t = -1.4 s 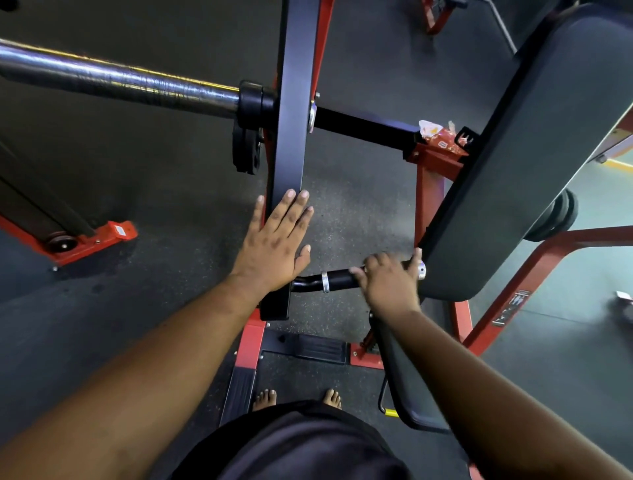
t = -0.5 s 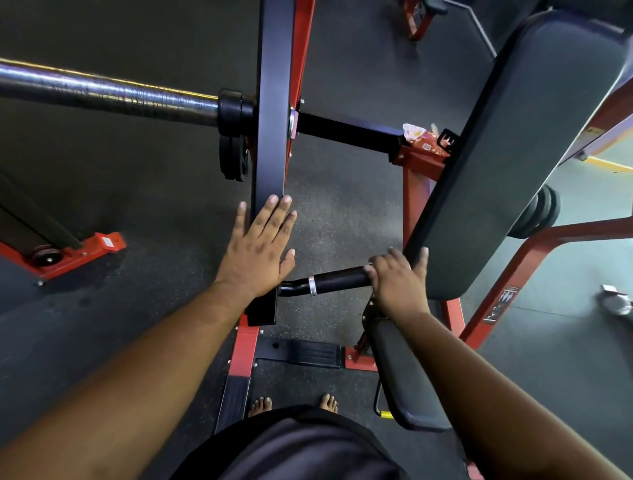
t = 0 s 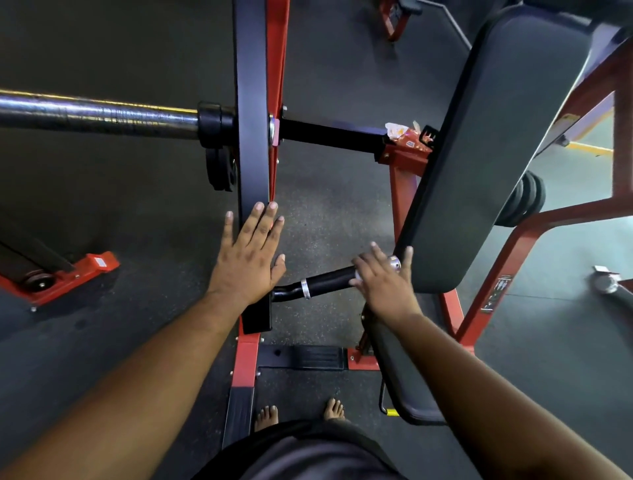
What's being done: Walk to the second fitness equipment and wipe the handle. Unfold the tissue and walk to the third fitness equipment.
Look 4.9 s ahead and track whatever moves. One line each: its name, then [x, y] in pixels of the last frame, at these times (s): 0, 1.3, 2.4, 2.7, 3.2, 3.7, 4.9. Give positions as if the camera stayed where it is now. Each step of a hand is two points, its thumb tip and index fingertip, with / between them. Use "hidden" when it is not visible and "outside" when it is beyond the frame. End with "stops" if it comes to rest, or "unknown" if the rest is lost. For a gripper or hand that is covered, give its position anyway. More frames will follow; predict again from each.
white tissue: hidden [350, 298] [218, 367] [7, 445] outside outside outside
left hand: [280, 254]/[276, 214] [287, 280]/[267, 241] [184, 405]/[169, 353] [7, 468]/[15, 441] outside outside outside
right hand: [355, 280]/[359, 260] [352, 281]/[335, 292] [207, 368]/[206, 360] outside outside outside outside

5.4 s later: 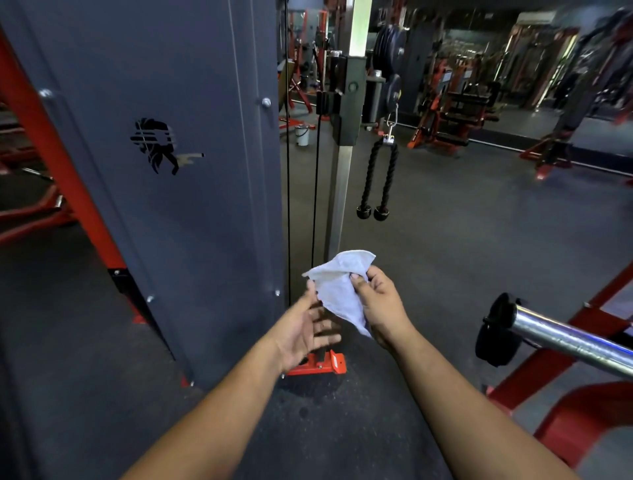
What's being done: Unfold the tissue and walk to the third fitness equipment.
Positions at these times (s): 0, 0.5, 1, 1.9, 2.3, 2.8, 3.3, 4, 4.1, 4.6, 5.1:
white tissue: [342, 287] [348, 287] [345, 286] [373, 293] [386, 288] [429, 255] [441, 223] [450, 208] [454, 201] [474, 174] [444, 152]
left hand: [317, 283]/[336, 301] [319, 304]/[324, 308] [324, 283]/[330, 278] [343, 245]/[343, 273] [389, 271]/[400, 254] [415, 254]/[423, 247] [424, 204]/[426, 209] [435, 202]/[428, 195] [440, 199]/[434, 192] [454, 176]/[445, 171] [433, 151]/[424, 147]
right hand: [352, 277]/[345, 271] [362, 269]/[354, 267] [363, 297]/[355, 288] [420, 295]/[406, 300] [389, 288]/[393, 282] [445, 260]/[436, 252] [445, 211]/[444, 217] [455, 208]/[455, 206] [462, 206]/[459, 202] [477, 177]/[475, 180] [451, 149]/[448, 152]

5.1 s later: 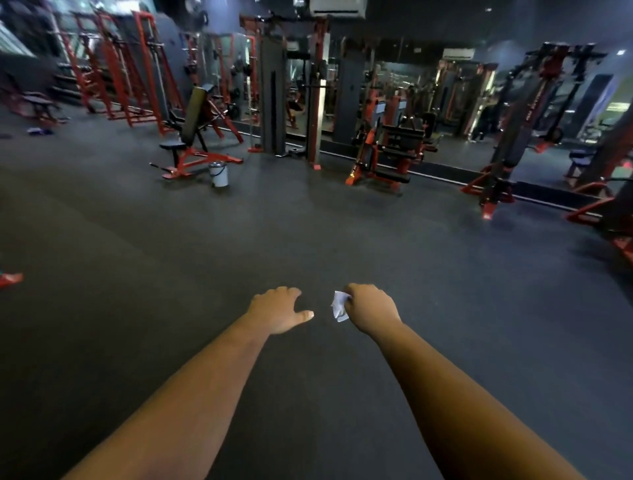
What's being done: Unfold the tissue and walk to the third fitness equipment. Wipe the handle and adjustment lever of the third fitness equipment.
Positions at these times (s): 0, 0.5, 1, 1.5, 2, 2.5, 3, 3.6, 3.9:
white tissue: [340, 306] [234, 249] [101, 253] outside outside hidden hidden hidden hidden
left hand: [313, 312]/[298, 289] [217, 253]/[200, 243] [97, 270]/[53, 272] outside unknown
right hand: [357, 301]/[350, 304] [243, 241]/[235, 243] [107, 248]/[106, 254] outside unknown

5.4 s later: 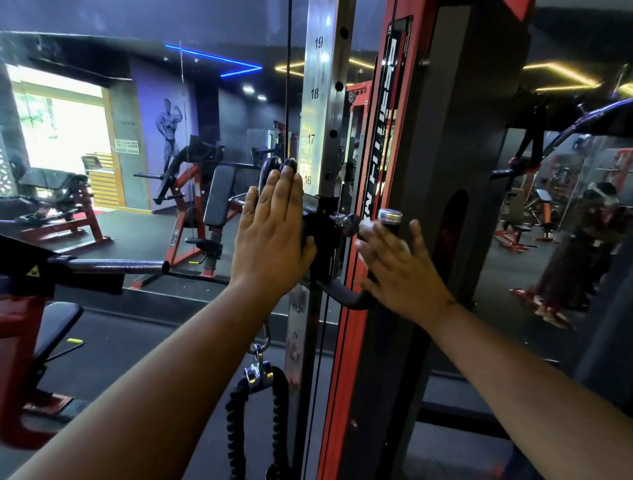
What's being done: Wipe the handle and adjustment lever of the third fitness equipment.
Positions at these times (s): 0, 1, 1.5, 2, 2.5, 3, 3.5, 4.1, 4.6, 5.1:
white tissue: [366, 230] [360, 270] [346, 297] [346, 292] [327, 298] [330, 284] [335, 280] [369, 259] [379, 301] [616, 461]
left hand: [314, 230]/[289, 174] [308, 230]/[285, 173] [305, 230]/[282, 173] [300, 230]/[278, 173] [308, 229]/[283, 173] [305, 230]/[280, 174] [306, 230]/[280, 173] [299, 233]/[276, 173] [322, 261]/[309, 196] [540, 444]/[538, 361]
right hand: [362, 271]/[363, 233] [358, 255]/[360, 253] [353, 284]/[354, 291] [357, 279]/[356, 284] [337, 312]/[324, 293] [329, 304]/[322, 274] [346, 288]/[342, 268] [397, 260]/[366, 242] [378, 308]/[374, 290] [630, 465]/[612, 455]

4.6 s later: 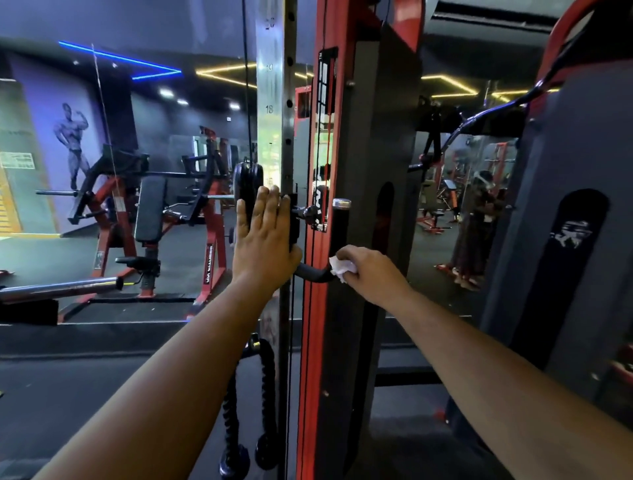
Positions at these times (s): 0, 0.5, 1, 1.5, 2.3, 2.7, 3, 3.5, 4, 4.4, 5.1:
white tissue: [342, 267] [496, 340] outside outside outside outside outside outside outside outside outside
left hand: [297, 241]/[282, 192] [455, 340]/[449, 290] outside/[630, 344] outside outside outside outside outside outside outside outside
right hand: [342, 273]/[338, 260] [502, 339]/[494, 337] outside outside outside outside outside outside outside outside outside

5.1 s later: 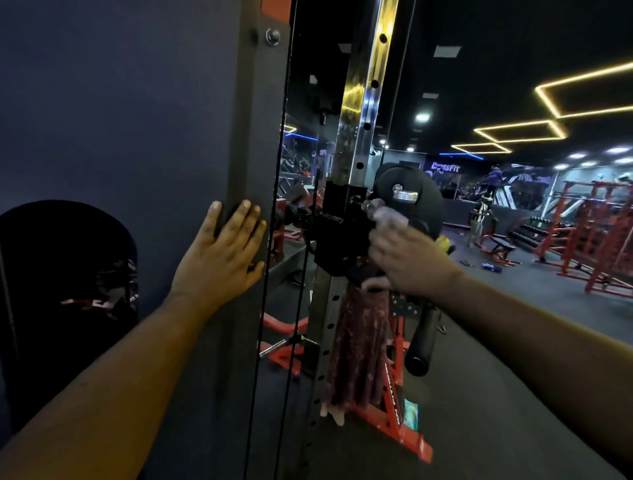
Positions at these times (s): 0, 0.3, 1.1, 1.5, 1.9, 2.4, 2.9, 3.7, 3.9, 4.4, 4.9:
white tissue: [389, 218] [372, 260] [381, 251] [378, 271] hidden hidden hidden [383, 210] [395, 226] [373, 244] [384, 222]
left hand: [264, 264]/[263, 216] [265, 254]/[262, 212] [352, 218]/[362, 189] [348, 224]/[355, 190] [348, 222]/[356, 192] [349, 221]/[356, 191] [347, 222]/[355, 191] [348, 223]/[356, 189] [347, 222]/[355, 189] [347, 227]/[356, 191] [348, 230]/[354, 193]
right hand: [370, 284]/[390, 244] [372, 325]/[376, 277] [368, 305]/[379, 268] [348, 278]/[353, 254] [358, 277]/[365, 254] [364, 283]/[368, 253] [364, 288]/[358, 255] [378, 263]/[375, 220] [364, 258]/[393, 226] [375, 234]/[375, 242] [392, 209]/[391, 214]

